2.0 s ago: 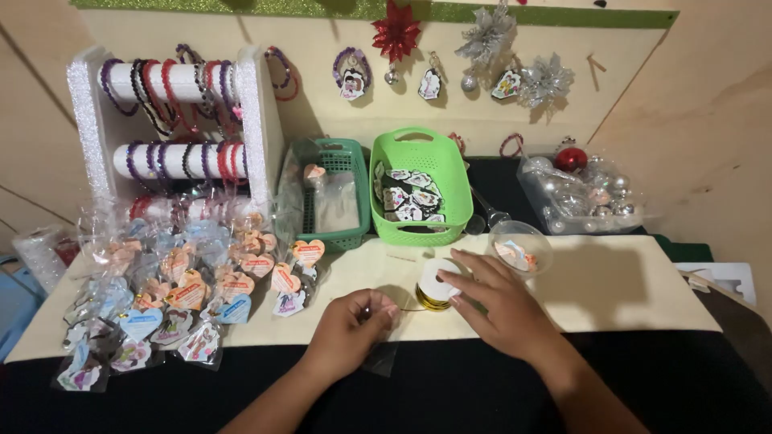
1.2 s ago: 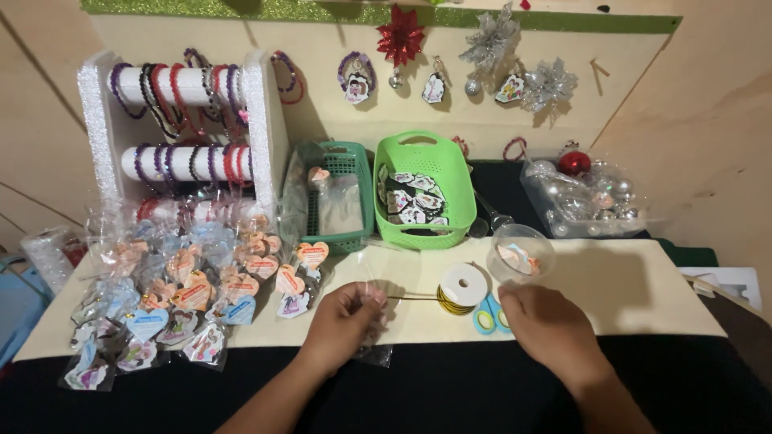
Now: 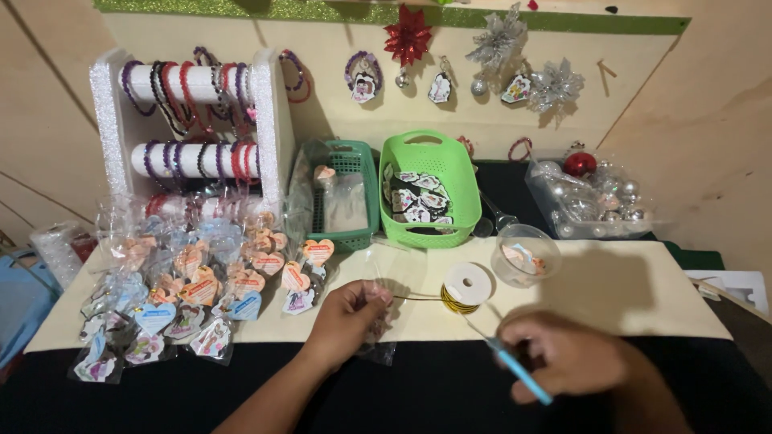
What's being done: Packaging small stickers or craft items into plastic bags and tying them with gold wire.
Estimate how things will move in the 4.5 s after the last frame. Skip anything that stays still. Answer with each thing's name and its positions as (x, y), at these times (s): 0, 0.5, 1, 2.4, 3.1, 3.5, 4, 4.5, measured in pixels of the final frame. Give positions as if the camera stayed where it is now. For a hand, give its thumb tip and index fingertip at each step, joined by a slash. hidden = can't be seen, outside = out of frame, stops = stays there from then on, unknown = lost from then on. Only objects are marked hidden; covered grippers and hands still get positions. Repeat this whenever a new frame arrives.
blue-handled scissors: (504, 357) (442, 351) (428, 341) (529, 309) (520, 327) stops
clear plastic bag: (381, 323) (379, 326) (378, 325) (380, 330) (393, 335) (401, 340) (394, 321) (391, 327)
cut piece of gold wire: hidden hidden hidden (407, 298) (423, 311) (440, 317) (515, 256) (484, 261)
left hand: (387, 297)/(388, 302) (386, 299)/(389, 304) (384, 299)/(388, 304) (383, 299)/(389, 300) (396, 310)/(403, 309) (403, 315)/(409, 311) (389, 296)/(396, 297) (390, 304)/(396, 302)
right hand: (517, 399)/(506, 366) (448, 342)/(445, 391) (428, 337)/(424, 374) (521, 321)/(559, 334) (487, 299)/(482, 301) (454, 322)/(449, 323) (527, 273)/(527, 268) (497, 269)/(502, 257)

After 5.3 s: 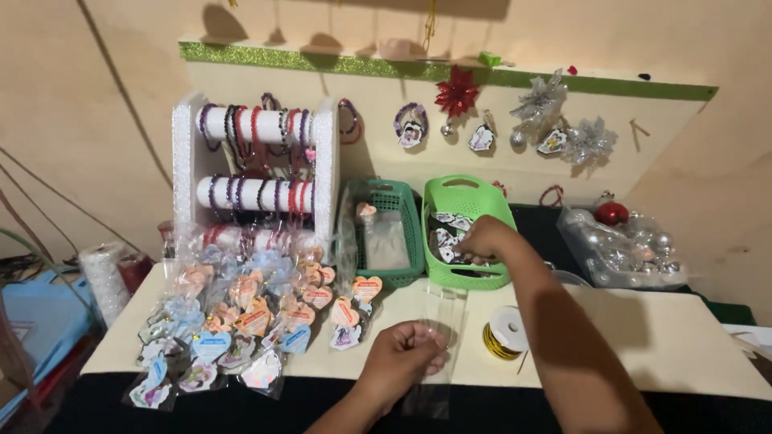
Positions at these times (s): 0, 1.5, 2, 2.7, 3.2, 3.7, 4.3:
clear plastic bag: (437, 350) (454, 365) (466, 386) (466, 380) (463, 379) (464, 379) (480, 360)
printed keychain charm: hidden (519, 327) (498, 337) (487, 360) (479, 362) (470, 373) (473, 358)
left hand: (436, 342)/(439, 341) (455, 365)/(458, 361) (471, 384)/(478, 367) (465, 370)/(469, 371) (465, 369)/(469, 363) (465, 368)/(472, 356) (462, 364)/(459, 367)
right hand: (455, 252)/(468, 256) (530, 334)/(523, 327) (513, 346)/(507, 336) (514, 354)/(516, 334) (503, 361)/(499, 340) (488, 373)/(491, 355) (502, 362)/(502, 351)

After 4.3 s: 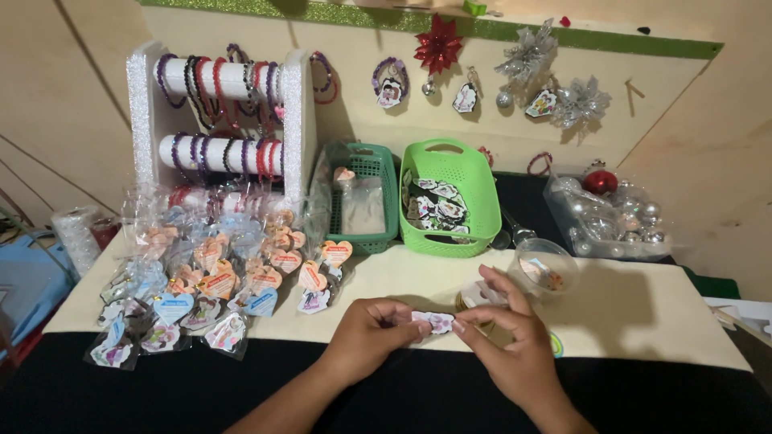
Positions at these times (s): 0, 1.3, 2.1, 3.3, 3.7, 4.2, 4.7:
clear plastic bag: (439, 325) (442, 318) (438, 323) (440, 314) (441, 312) (422, 306) (437, 322)
printed keychain charm: (432, 323) (430, 312) (414, 317) (420, 310) (419, 310) (407, 301) (425, 327)
left hand: (422, 330)/(419, 333) (420, 318)/(423, 316) (426, 328)/(434, 319) (425, 316)/(431, 306) (427, 320)/(432, 302) (416, 308)/(417, 306) (426, 324)/(420, 320)
right hand: (459, 327)/(461, 317) (461, 327)/(461, 317) (448, 334)/(445, 320) (448, 329)/(448, 319) (448, 329)/(450, 317) (480, 310)/(488, 292) (458, 323)/(455, 305)

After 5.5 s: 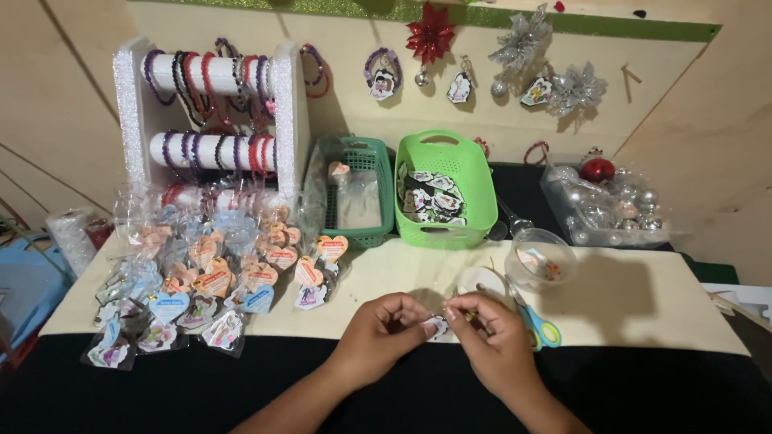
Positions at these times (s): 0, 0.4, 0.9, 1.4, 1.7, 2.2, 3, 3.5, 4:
clear plastic bag: (437, 321) (435, 320) (427, 324) (425, 337) (423, 335) (425, 330) (433, 323) (429, 328) (425, 324)
printed keychain charm: (435, 327) (434, 335) (425, 335) (421, 355) stops
left hand: (429, 331)/(428, 322) (426, 320)/(430, 299) (413, 310)/(419, 304) (420, 319)/(426, 311) (419, 318)/(424, 314) (422, 319)/(430, 314) (429, 329)/(434, 321) (425, 323)/(434, 315) (420, 317)/(428, 315)
right hand: (451, 313)/(447, 307) (449, 317)/(447, 308) (443, 323)/(444, 299) (443, 322)/(442, 316) (445, 323)/(441, 314) (444, 320)/(440, 306) (445, 319)/(440, 313) (442, 317)/(436, 310) (438, 321)/(435, 315)

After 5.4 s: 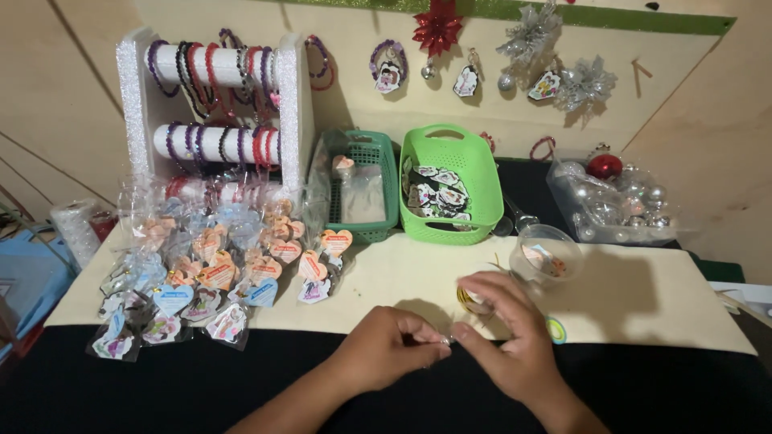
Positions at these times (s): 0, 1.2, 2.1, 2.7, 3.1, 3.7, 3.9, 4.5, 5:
clear plastic bag: (449, 335) (419, 327) (415, 307) (414, 307) (424, 314) (422, 325) (424, 321) (431, 315) (443, 304)
cut piece of gold wire: (497, 263) (497, 263) (498, 269) (488, 275) (434, 304) (431, 315) stops
left hand: (441, 354)/(440, 352) (416, 314)/(424, 310) (413, 306)/(420, 309) (411, 301)/(417, 300) (419, 315)/(408, 285) (423, 318)/(424, 317) (423, 319)/(423, 321) (424, 321)/(425, 316) (429, 330)/(433, 320)
right hand: (460, 322)/(465, 283) (430, 340)/(429, 329) (504, 285)/(498, 277) (501, 283)/(499, 276) (448, 320)/(446, 308) (440, 323)/(435, 322) (441, 322)/(435, 323) stops

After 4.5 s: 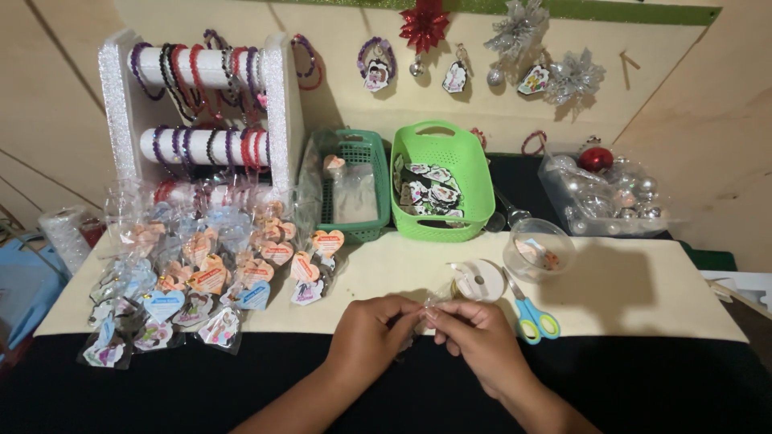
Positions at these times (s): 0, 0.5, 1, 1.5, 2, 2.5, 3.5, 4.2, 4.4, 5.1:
clear plastic bag: (426, 310) (438, 299) (419, 318) (418, 309) (417, 313) (414, 317) (414, 316) (412, 316) (412, 315) (410, 309)
blue heart-shaped tag: hidden hidden hidden hidden hidden hidden hidden (527, 251) (524, 252) (509, 259)
right hand: (434, 315)/(424, 316) (437, 310)/(428, 319) (431, 320)/(421, 314) (429, 327)/(424, 316) (442, 325)/(440, 321) (521, 261)/(517, 257) (510, 270)/(527, 254) (540, 250)/(536, 249) (556, 241)/(554, 232) (510, 265)/(527, 247)

